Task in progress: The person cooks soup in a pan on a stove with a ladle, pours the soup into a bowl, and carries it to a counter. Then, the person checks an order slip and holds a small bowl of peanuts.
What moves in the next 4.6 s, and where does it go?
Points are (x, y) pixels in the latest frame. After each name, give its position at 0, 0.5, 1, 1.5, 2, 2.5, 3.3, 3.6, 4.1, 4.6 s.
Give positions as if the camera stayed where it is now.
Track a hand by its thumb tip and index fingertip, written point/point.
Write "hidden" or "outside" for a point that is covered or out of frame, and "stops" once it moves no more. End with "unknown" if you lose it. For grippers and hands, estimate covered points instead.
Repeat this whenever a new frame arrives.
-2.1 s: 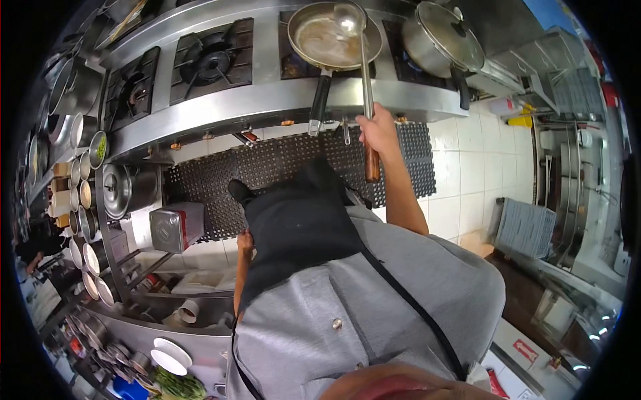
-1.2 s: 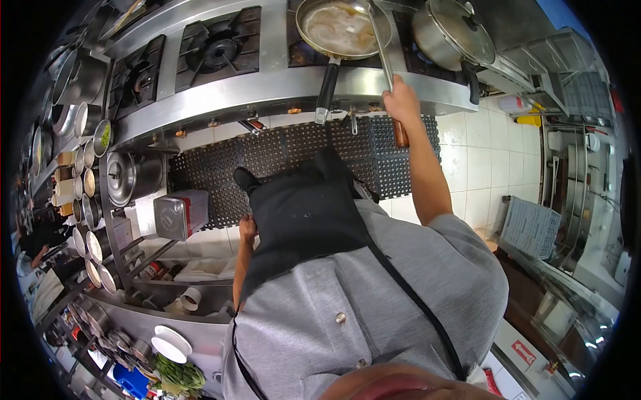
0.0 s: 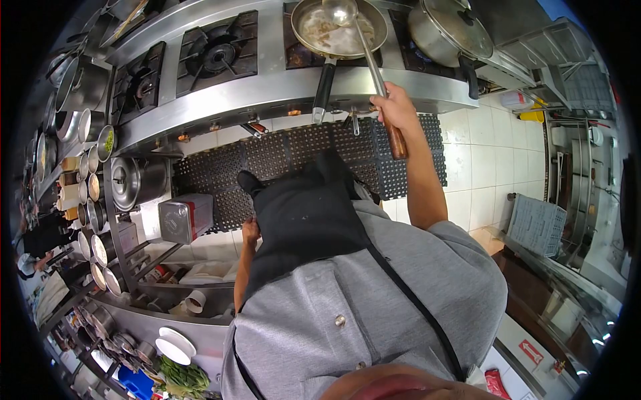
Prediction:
long steel ladle with wooden handle: (374, 68) (382, 64) (381, 61) (383, 60) (418, 51) (395, 56) (344, 210) (301, 245) (318, 239) (353, 81)
left hand: (254, 217)/(257, 219) (255, 217)/(258, 220) (255, 219)/(257, 219) (201, 175)/(203, 173) unknown
right hand: (372, 98)/(374, 95) (377, 89)/(383, 90) (377, 84)/(383, 84) (383, 84)/(389, 82) (421, 76)/(412, 65) (429, 100)/(435, 94) (600, 210)/(606, 186) unknown

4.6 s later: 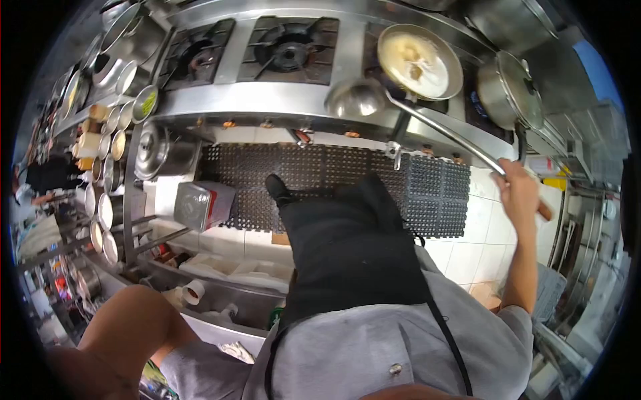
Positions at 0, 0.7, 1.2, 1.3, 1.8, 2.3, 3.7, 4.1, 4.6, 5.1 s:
long steel ladle with wooden handle: (441, 130) (479, 132) (466, 118) (454, 118) (466, 113) (478, 127) (361, 104) (179, 215) (101, 308) (99, 348)
frying pan with black handle: (419, 65) (419, 65) (419, 65) (419, 65) (419, 65) (419, 65) (256, 112) (154, 208) (131, 318) (169, 384)
orange stove knob: (352, 134) (352, 134) (352, 134) (352, 134) (352, 134) (350, 135) hidden (221, 235) hidden hidden
right hand: (499, 179)/(501, 165) (482, 182)/(483, 174) (470, 155)/(477, 149) (460, 153)/(466, 149) (472, 148)/(476, 135) (477, 174)/(481, 172) (419, 138)/(416, 126) (208, 218)/(212, 217) (85, 295)/(95, 294) (78, 330)/(87, 329)

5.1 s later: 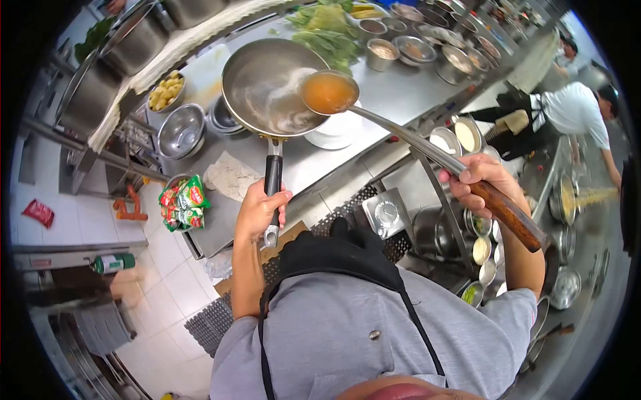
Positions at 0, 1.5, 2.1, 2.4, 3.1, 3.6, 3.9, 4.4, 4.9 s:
long steel ladle with wooden handle: (416, 141) (401, 143) (396, 154) (393, 162) (383, 252) (399, 366) (433, 372) (442, 362) (442, 362)
frying pan with black handle: (276, 90) (286, 74) (287, 68) (293, 67) (425, 173) (437, 350) (458, 352) stops
left hand: (291, 194)/(285, 193) (290, 172)/(284, 171) (279, 172)/(274, 172) (274, 172)/(268, 170) (307, 234)/(306, 224) (388, 358)/(388, 354) (434, 368)/(426, 365) (344, 306)/(337, 307) (296, 132)/(299, 134)
right hand: (466, 174)/(447, 179) (422, 152)/(425, 158) (422, 181)/(427, 179) (415, 204)/(420, 196) (351, 319)/(357, 305) (381, 383)/(383, 377) (426, 388)/(419, 384) (347, 344)/(345, 342) (367, 184)/(364, 187)

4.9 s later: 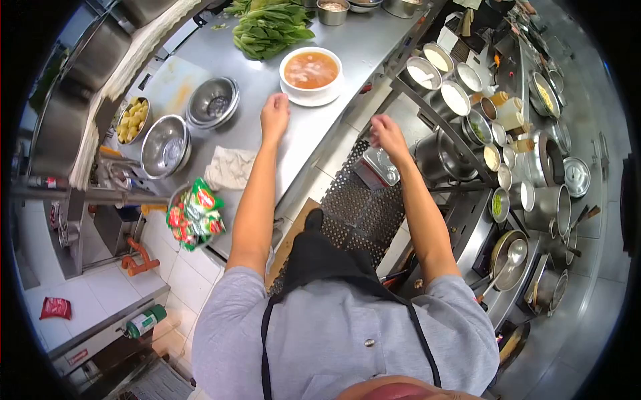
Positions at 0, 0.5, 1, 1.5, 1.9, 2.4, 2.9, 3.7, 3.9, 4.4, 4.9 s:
white soup bowl: (311, 73) (310, 72) (312, 109) (277, 261) (206, 334) (133, 313) (76, 237) (70, 114) (79, 88) (108, 31) outside
white plate: (312, 97) (313, 101) (314, 142) (291, 278) (231, 342) (154, 324) (90, 251) (73, 125) (80, 99) (106, 42) outside
left hand: (286, 96)/(289, 98) (281, 66)/(283, 64) (276, 100)/(280, 96) (234, 253)/(241, 234) (184, 320)/(190, 305) (125, 306)/(132, 296) (79, 239)/(86, 232) (70, 121)/(77, 118) (76, 95)/(84, 94) (111, 37)/(117, 37) outside
right hand: (375, 120)/(371, 124) (341, 61)/(338, 64) (351, 96)/(343, 95) (328, 228)/(316, 225) (235, 312)/(232, 301) (147, 286)/(148, 281) (89, 212)/(93, 213) (87, 100)/(90, 105) (98, 76)/(100, 80) (131, 26)/(132, 30) outside

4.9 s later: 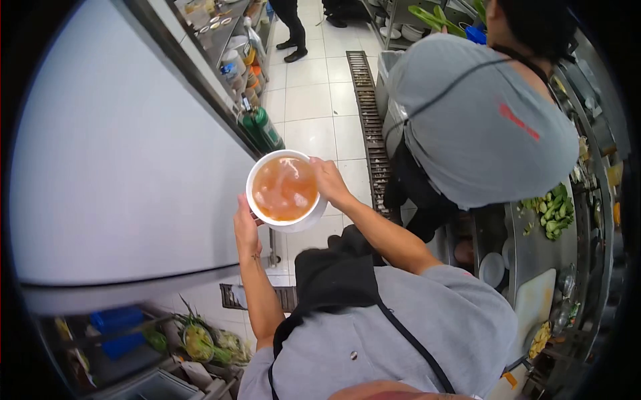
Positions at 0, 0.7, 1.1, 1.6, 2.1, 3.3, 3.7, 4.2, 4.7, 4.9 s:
white soup bowl: (284, 188) (270, 10) outside outside (213, 1) (212, 12) hidden hidden hidden hidden
white plate: (298, 223) (272, 20) outside outside (218, 1) (218, 14) hidden hidden hidden hidden
left hand: (239, 197)/(255, 190) (244, 44)/(256, 50) (250, 21)/(259, 25) (227, 21)/(235, 23) (205, 30)/(210, 36) (343, 91)/(346, 91) (310, 136)/(312, 142) (380, 274)/(376, 274) unknown
right hand: (313, 160)/(306, 167) (296, 40)/(292, 47) (289, 13)/(286, 20) (257, 10)/(256, 14) (223, 19)/(222, 23) (252, 40)/(248, 46) (254, 92)/(250, 103) (270, 244)/(272, 261) (354, 330)/(356, 338) (384, 364)/(387, 370)

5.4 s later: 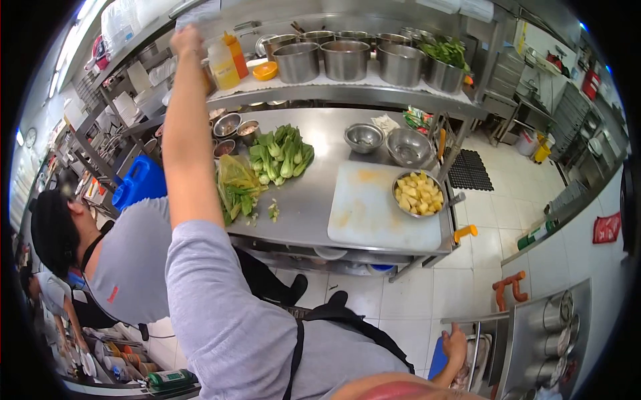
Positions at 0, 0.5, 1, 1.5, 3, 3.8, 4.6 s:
white paper order slip: (198, 15) (197, 17) (202, 12) (205, 13) outside hidden outside
left hand: (193, 23)/(192, 26) (182, 28)/(177, 31) (196, 22)/(191, 24) (195, 15)/(201, 14) outside (437, 6)/(421, 5) outside
right hand: (444, 333)/(454, 324) (413, 290)/(421, 280) (421, 285)/(427, 276) (426, 275)/(431, 267) (434, 292)/(439, 284) (439, 301)/(444, 293) (435, 292)/(439, 284)

